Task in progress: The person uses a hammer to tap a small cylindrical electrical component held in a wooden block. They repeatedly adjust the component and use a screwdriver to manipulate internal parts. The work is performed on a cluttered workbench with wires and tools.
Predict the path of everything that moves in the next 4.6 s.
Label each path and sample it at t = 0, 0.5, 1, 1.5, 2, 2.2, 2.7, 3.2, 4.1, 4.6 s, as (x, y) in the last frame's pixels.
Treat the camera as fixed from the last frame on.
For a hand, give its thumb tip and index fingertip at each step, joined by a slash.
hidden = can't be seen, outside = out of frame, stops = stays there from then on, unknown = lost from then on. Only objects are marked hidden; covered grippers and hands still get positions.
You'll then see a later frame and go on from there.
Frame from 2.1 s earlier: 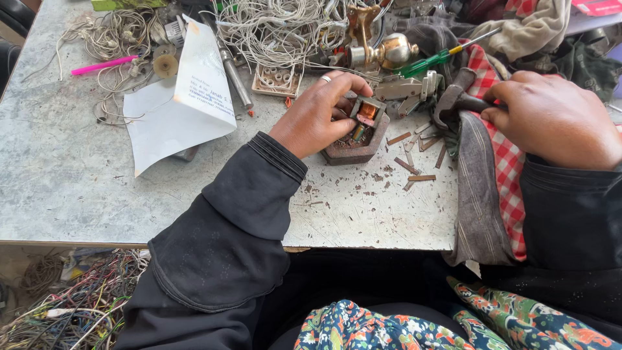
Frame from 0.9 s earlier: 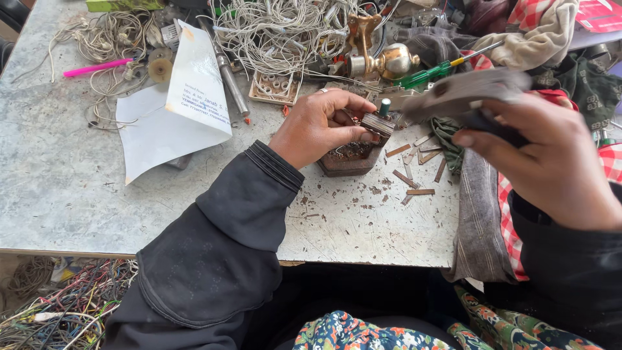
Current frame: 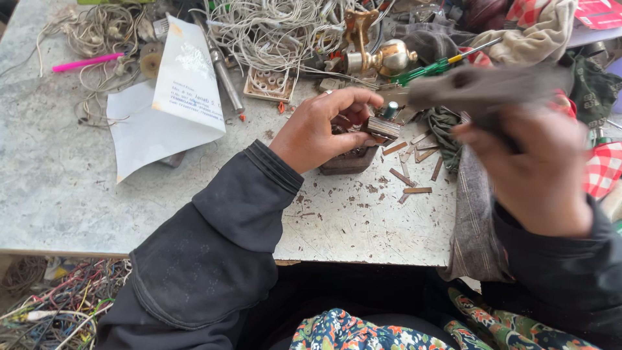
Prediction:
claw hammer: (486, 97) (479, 88) (463, 97) (440, 120) (480, 94) (477, 89) (452, 101) (478, 75) (450, 107) (445, 105)
small transformer with copper coil and green capacitor: (384, 126) (379, 124) (377, 122) (376, 121) (368, 118) (356, 122) (354, 127) (347, 144) (364, 122) (367, 122)
left hand: (366, 141)/(379, 104) (378, 153)/(387, 97) (376, 131)/(382, 117) (370, 130)/(376, 114) (358, 124)/(362, 114) (349, 104)/(353, 99) (336, 105)/(352, 103) (339, 157)/(362, 152) (360, 136)/(371, 106) (351, 127)/(378, 92)
right hand: (447, 131)/(458, 112) (461, 119)/(479, 93) (452, 131)/(465, 106) (447, 150)/(457, 119) (468, 129)/(479, 97) (471, 123)/(478, 97) (454, 135)/(468, 123) (473, 104)/(492, 68) (439, 138)/(440, 93) (441, 134)/(446, 109)

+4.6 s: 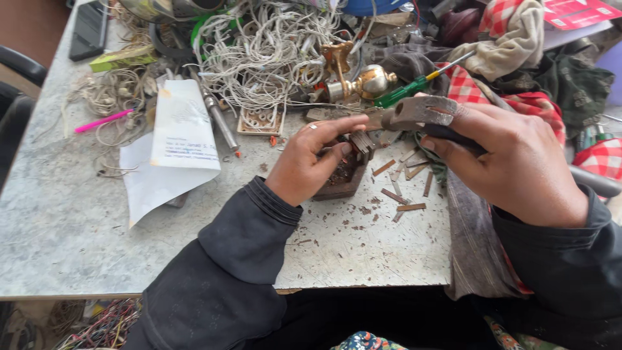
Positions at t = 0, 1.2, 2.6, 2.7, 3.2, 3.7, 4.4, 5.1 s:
claw hammer: (432, 119) (433, 114) (447, 112) (414, 133) (457, 100) (419, 112) (406, 129) (440, 105)
left hand: (346, 149)/(366, 114) (348, 150)/(342, 111) (348, 156)/(360, 125) (345, 153)/(357, 123) (337, 150)/(352, 123) (335, 150)/(355, 116) (346, 144)/(352, 117) (352, 137)/(357, 120)
right hand: (433, 147)/(434, 122) (432, 146)/(449, 130) (434, 141)/(427, 119) (421, 154)/(418, 123) (432, 129)/(426, 111) (426, 146)/(438, 132) (414, 155)/(419, 136) (423, 143)/(422, 120)

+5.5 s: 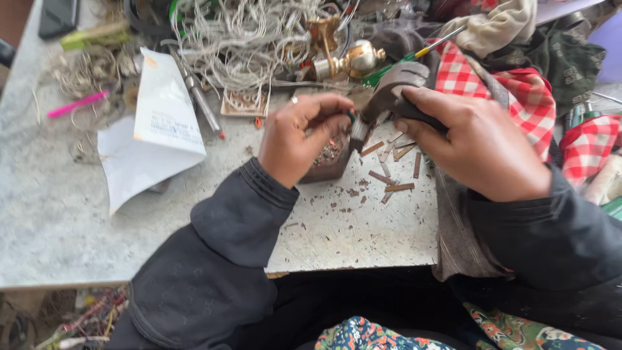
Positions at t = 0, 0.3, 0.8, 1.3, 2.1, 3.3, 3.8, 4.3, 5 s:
claw hammer: (400, 92) (399, 93) (423, 74) (425, 74) (403, 73) (383, 69) (452, 41) (461, 30) (452, 45)
small transformer with copper coil and green capacitor: (359, 129) (363, 128) (332, 121) (355, 114) (350, 119) (357, 115) (374, 137) stops
left hand: (342, 120)/(348, 103) (345, 120)/(350, 104) (312, 108)/(312, 103) (330, 123)/(335, 95) (315, 128)/(329, 112) (317, 127)/(313, 120) (377, 120)/(369, 85) (377, 90)/(375, 66) (375, 81)/(370, 75)
right hand: (407, 128)/(406, 91) (396, 124)/(399, 84) (415, 106)/(428, 68) (416, 110)/(427, 73) (395, 109)/(394, 89) (379, 109)/(389, 70) (442, 78)/(447, 55) (448, 64)/(452, 48) (439, 77)/(447, 67)

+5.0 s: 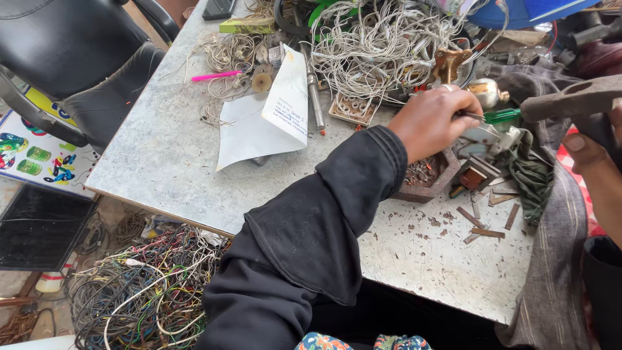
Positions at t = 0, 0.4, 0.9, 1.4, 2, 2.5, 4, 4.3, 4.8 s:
claw hammer: (583, 107) outside outside (570, 134) (578, 156) outside stops
small transformer with copper coil and green capacitor: (474, 176) (474, 176) (474, 176) (474, 176) (474, 176) (482, 164) (497, 145) stops
silver metal latch piece: (489, 138) (465, 139) (433, 141) (449, 140) (418, 109) hidden (411, 103) stops
left hand: (478, 121)/(474, 114) (407, 111)/(413, 98) (396, 136)/(405, 121) (436, 127)/(435, 115) (404, 101)/(406, 86) (456, 145)/(468, 99) (478, 170)/(478, 126) (479, 172)/(476, 133) (480, 175)/(471, 141)
right hand: (554, 137)/(567, 128) (503, 142)/(521, 114) (490, 152)/(506, 124) (521, 160)/(532, 134) (552, 145)/(565, 104) (481, 178)/(478, 126) (489, 179)/(492, 126) (497, 170)/(491, 133) (518, 161)/(490, 137)

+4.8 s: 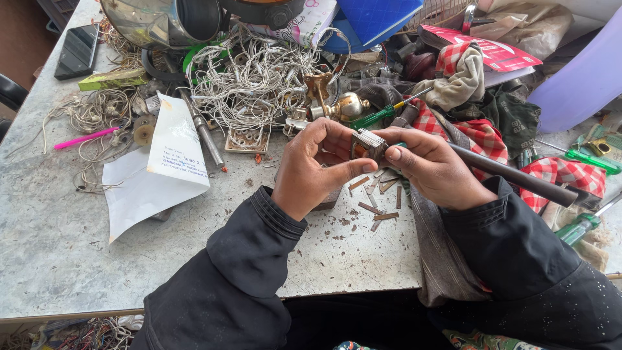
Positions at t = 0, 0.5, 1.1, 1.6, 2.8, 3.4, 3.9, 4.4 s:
small transformer with copper coil and green capacitor: (368, 146) (374, 148) (370, 146) (349, 127) (298, 119) (317, 131) (344, 148) (346, 151)
left hand: (370, 169)/(355, 143) (372, 171)/(373, 136) (362, 163)/(364, 136) (349, 146)/(343, 115) (278, 115)/(293, 98) (302, 120)/(319, 116) (350, 156)/(353, 140) (343, 160)/(345, 141)
right hand: (393, 150)/(369, 136) (398, 146)/(384, 126) (384, 159)/(371, 143) (396, 142)/(381, 130) (356, 180)/(361, 173) (373, 155)/(363, 125) (374, 149)/(365, 140) (369, 160)/(362, 152)

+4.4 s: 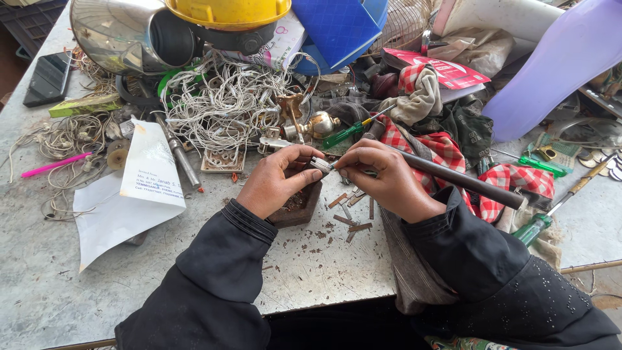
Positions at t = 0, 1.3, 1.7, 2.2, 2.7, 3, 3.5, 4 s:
small transformer with copper coil and green capacitor: (320, 166) (330, 168) (332, 170) (329, 172) (328, 173) (328, 172) (330, 170) (328, 176)
left hand: (319, 175)/(321, 156) (332, 182)/(334, 158) (329, 183)/(333, 159) (326, 185)/(331, 162) (326, 186)/(331, 162) (327, 186)/(333, 163) (326, 183)/(331, 159) (323, 187)/(333, 165)
right hand: (344, 174)/(338, 167) (348, 176)/(343, 167) (350, 178)/(345, 171) (357, 182)/(351, 175) (348, 184)/(343, 175) (348, 184)/(342, 175) (350, 193)/(348, 186) (354, 183)/(348, 174)

